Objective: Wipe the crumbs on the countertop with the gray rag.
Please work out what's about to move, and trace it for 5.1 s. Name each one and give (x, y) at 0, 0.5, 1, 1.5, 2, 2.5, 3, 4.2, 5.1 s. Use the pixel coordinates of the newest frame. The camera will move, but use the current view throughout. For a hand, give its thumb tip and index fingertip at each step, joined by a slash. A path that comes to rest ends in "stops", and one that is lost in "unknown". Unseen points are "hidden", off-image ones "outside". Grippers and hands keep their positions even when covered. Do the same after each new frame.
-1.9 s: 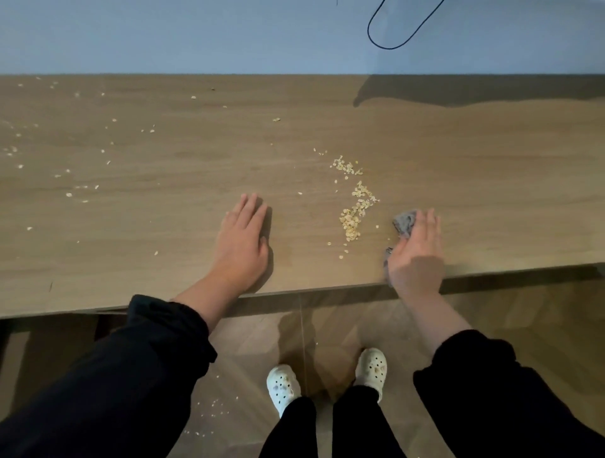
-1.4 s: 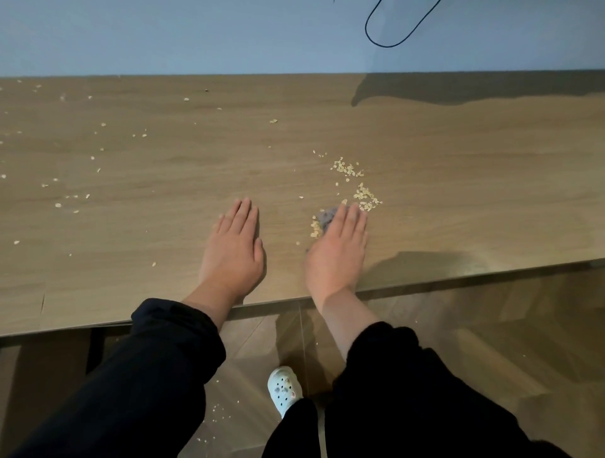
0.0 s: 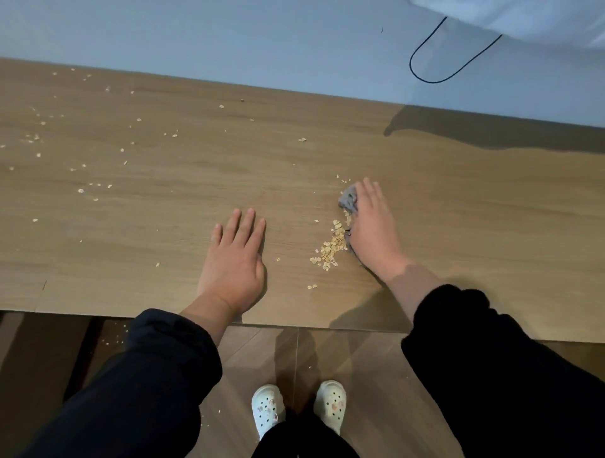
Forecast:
gray rag: (349, 202) (385, 183) (372, 158) (368, 147) (358, 159) (364, 119) (288, 149) (345, 153) (331, 192)
left hand: (259, 254)/(259, 217) (254, 254)/(247, 215) (251, 255)/(246, 220) (249, 256)/(246, 220) (251, 242)/(245, 210) (245, 200)/(232, 171) (245, 202)/(232, 176) (246, 201)/(233, 173) (242, 202)/(233, 170)
right hand: (361, 219)/(363, 174) (391, 196)/(403, 161) (382, 166)/(384, 134) (369, 151)/(368, 124) (369, 167)/(358, 138) (367, 143)/(372, 106) (305, 154)/(277, 128) (360, 158)/(335, 138) (340, 197)/(323, 170)

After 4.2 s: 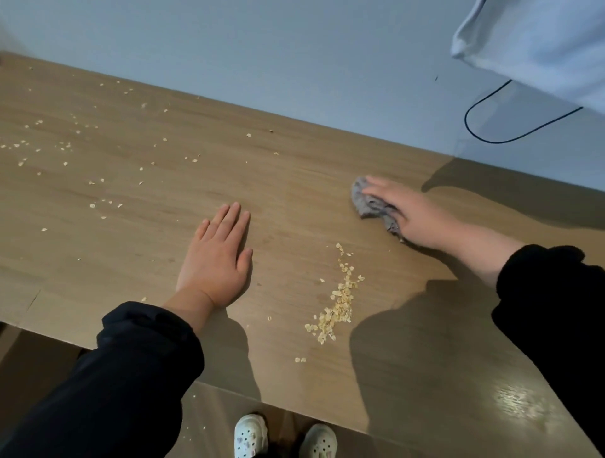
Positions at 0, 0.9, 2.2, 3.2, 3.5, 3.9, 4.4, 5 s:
gray rag: (372, 204) (346, 249) (389, 302) (215, 254) (289, 267) (225, 301) (287, 315) (277, 259)
pile of oat crumbs: (337, 304) (336, 303) (318, 314) (197, 283) stops
left hand: (250, 245)/(244, 209) (247, 243)/(244, 206) (248, 248)/(254, 212) (120, 296)/(140, 251) (122, 300)/(145, 253) stops
right hand: (388, 212)/(362, 187) (355, 256)/(342, 223) (398, 319)/(401, 280) (216, 277)/(230, 228) (296, 287)/(300, 245) (216, 326)/(247, 280) (271, 338)/(307, 302) (269, 284)/(295, 241)

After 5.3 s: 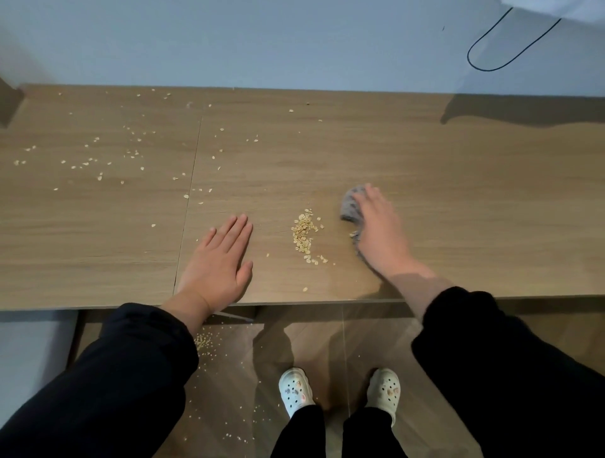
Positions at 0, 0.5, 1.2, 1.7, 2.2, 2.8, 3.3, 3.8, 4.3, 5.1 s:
gray rag: (352, 208) (327, 241) (389, 249) (355, 250) (296, 242) (269, 215) (300, 221) (259, 202) (297, 165) (271, 140)
pile of oat crumbs: (303, 233) (305, 233) (305, 232) (305, 232) (293, 232) (262, 239) (265, 241) (252, 243) stops
left hand: (251, 256)/(248, 219) (252, 256)/(249, 220) (251, 255)/(249, 219) (243, 259)/(251, 221) (146, 251)/(129, 216) (147, 251)/(131, 218) (145, 251)/(131, 217) (144, 245)/(129, 212) (149, 239)/(127, 210) (150, 240)/(130, 212)
right hand: (365, 227)/(357, 184) (325, 264)/(339, 218) (380, 260)/(402, 236) (350, 261)/(372, 242) (292, 256)/(319, 233) (275, 224)/(276, 192) (300, 222)/(317, 200) (266, 203)/(265, 175) (297, 159)/(307, 140) (280, 138)/(273, 114)

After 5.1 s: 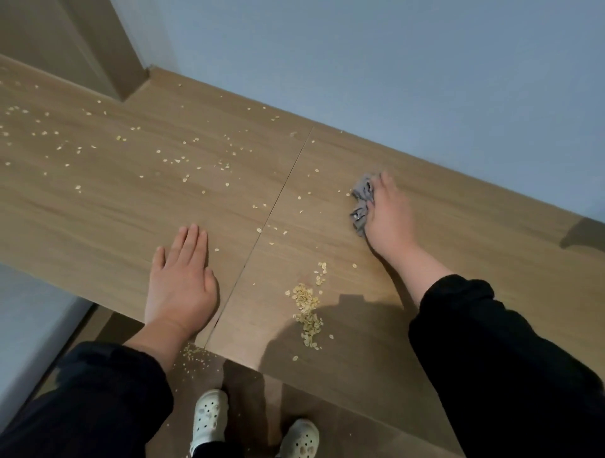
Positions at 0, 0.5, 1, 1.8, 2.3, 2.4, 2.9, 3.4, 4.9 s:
gray rag: (363, 198) (385, 167) (359, 194) (361, 138) (309, 139) (295, 160) (338, 169) (395, 194) (400, 237)
right hand: (374, 201)/(376, 173) (399, 168)/(401, 151) (363, 186)/(357, 166) (360, 141)/(375, 137) (314, 151)/(312, 132) (305, 171)/(292, 154) (348, 185)/(337, 160) (406, 212)/(397, 187) (404, 255)/(407, 220)

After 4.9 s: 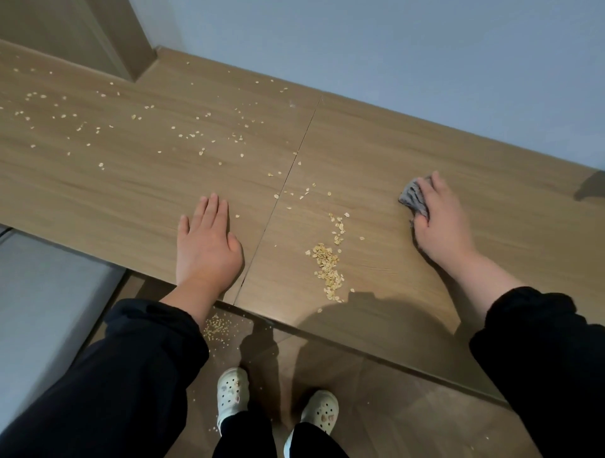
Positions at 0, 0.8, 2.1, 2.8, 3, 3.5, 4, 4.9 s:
gray rag: (414, 197) (430, 276) (350, 248) (371, 276) (377, 283) (388, 287) (399, 267) (388, 255)
left hand: (227, 228)/(219, 195) (229, 232)/(223, 197) (200, 237)/(219, 205) (333, 252)/(358, 223) (361, 262)/(377, 241) (380, 239)/(370, 259) (365, 290)/(365, 285) (355, 289)/(366, 253)
right hand: (418, 214)/(420, 180) (438, 294)/(452, 257) (355, 236)/(375, 221) (372, 285)/(386, 257) (385, 283)/(384, 265) (410, 271)/(425, 280) (422, 300)/(411, 284) (403, 234)/(411, 215)

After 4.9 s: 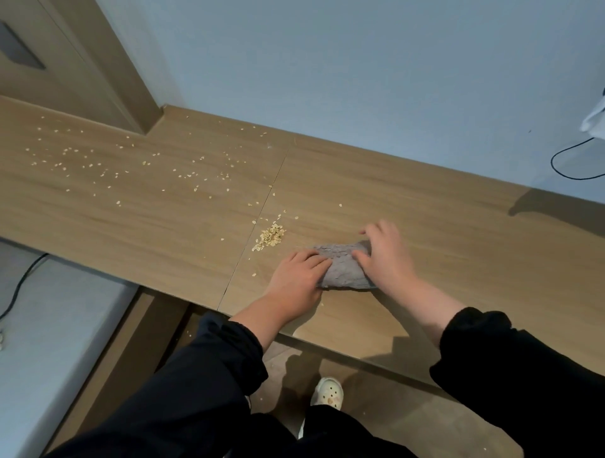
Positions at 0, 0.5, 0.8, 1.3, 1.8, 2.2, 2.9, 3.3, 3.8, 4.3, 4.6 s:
gray rag: (342, 266) (342, 257) (348, 264) (337, 264) (376, 194) (370, 195) (360, 196) (335, 202) (389, 235) (350, 271) (369, 290)
left hand: (316, 295)/(325, 265) (322, 262)/(330, 248) (326, 258)/(325, 243) (306, 266)/(316, 261) (222, 249)/(225, 226) (208, 249)/(201, 226) (206, 248)/(203, 227) (206, 250)/(203, 228) (207, 251)/(204, 226) (210, 251)/(209, 226) (195, 248)/(205, 227)
right hand: (352, 249)/(360, 234) (359, 250)/(353, 236) (367, 249)/(361, 237) (346, 303)/(345, 264) (384, 197)/(391, 195) (368, 212)/(372, 189) (359, 204)/(361, 177) (330, 209)/(330, 184) (391, 239)/(387, 214) (358, 276)/(350, 247) (357, 297)/(384, 276)

